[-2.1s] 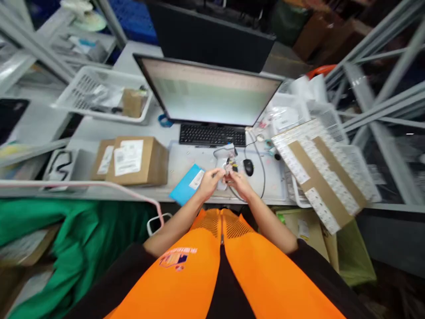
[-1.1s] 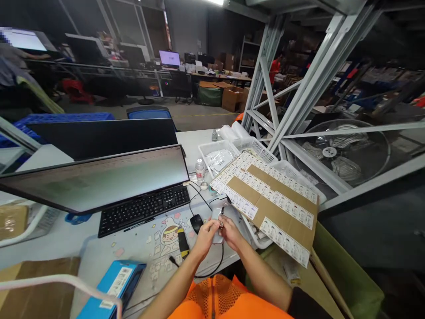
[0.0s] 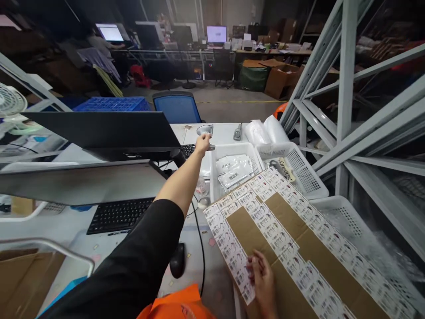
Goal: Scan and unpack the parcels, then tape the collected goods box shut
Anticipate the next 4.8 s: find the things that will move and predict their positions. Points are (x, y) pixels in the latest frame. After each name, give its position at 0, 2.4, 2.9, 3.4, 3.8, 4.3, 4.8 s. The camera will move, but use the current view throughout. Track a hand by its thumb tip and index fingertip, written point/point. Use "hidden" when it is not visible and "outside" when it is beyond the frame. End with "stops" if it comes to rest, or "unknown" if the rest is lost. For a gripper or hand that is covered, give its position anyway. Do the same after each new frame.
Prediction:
grey barcode scanner: (206, 133) (218, 137) (218, 137) (218, 137) (218, 137) (218, 137) hidden
grey barcode scanner: hidden (211, 118) (211, 118) (211, 118) (211, 118) (213, 130) (171, 145)

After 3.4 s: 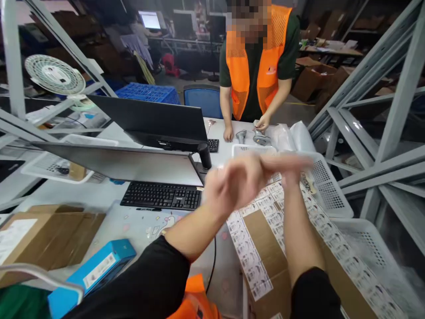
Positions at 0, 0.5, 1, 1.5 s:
grey barcode scanner: (260, 124) (260, 124) (261, 138) (242, 157)
left hand: (224, 142)/(236, 144) (244, 140)/(249, 139) (248, 146)/(253, 143) (249, 160)/(254, 160)
right hand: (285, 154)/(284, 155) (274, 146)/(275, 151) (266, 154)/(278, 150) (267, 168)/(282, 158)

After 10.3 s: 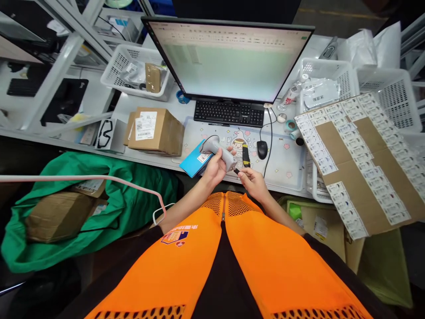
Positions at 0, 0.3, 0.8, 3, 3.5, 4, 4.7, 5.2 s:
grey barcode scanner: (218, 150) (219, 149) (220, 150) hidden (226, 151) (230, 160) stops
blue product box: (196, 160) (196, 160) (196, 160) (198, 158) (193, 157) (192, 157) (196, 163) (109, 141)
left hand: (221, 147)/(230, 147) (226, 146)/(233, 145) (230, 149)/(232, 151) (194, 177)/(188, 158) (188, 175)/(183, 158) (190, 173)/(182, 158) (184, 179)/(183, 159) (128, 164)/(97, 153)

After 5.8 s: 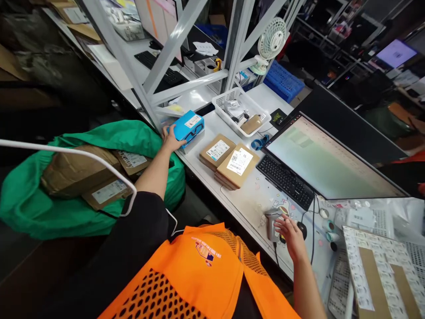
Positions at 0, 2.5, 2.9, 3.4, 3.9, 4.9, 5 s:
grey barcode scanner: (272, 222) (291, 245) (287, 232) (287, 247) (286, 242) (278, 216) (277, 218)
small brown cardboard parcel: (216, 151) (272, 216) (270, 214) (264, 213) (264, 212) (262, 215) (259, 216)
left hand: (185, 143)/(172, 127) (267, 208)/(264, 198) (266, 209)/(264, 198) (265, 204)/(262, 194) (267, 203)/(264, 194) (253, 226)/(246, 200) (249, 230)/(243, 202)
right hand: (285, 219)/(282, 216) (290, 259)/(286, 251) (285, 241)/(281, 238) (290, 262)/(282, 249) (287, 252)/(280, 241) (280, 216)/(285, 210) (289, 208)/(292, 203)

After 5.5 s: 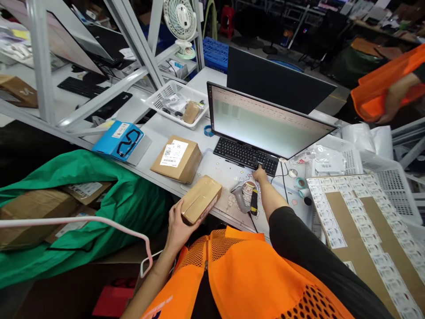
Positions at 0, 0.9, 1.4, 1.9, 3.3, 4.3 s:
grey barcode scanner: (240, 196) (237, 200) (225, 211) (225, 211) (225, 211) hidden
small brown cardboard parcel: (201, 199) (208, 192) (208, 191) (226, 193) (228, 198) (222, 196)
yellow and black utility knife: (254, 202) (252, 198) (251, 197) (250, 215) (248, 225) (209, 203)
left hand: (198, 218)/(183, 199) (200, 210)/(190, 186) (196, 208)/(191, 183) (210, 205)/(215, 179) (217, 210)/(224, 182) (217, 206)/(205, 186)
right hand: (255, 172)/(259, 167) (245, 197)/(249, 190) (251, 197)/(257, 193) (250, 196)/(251, 196) (247, 203)/(249, 205) (223, 199)/(222, 194)

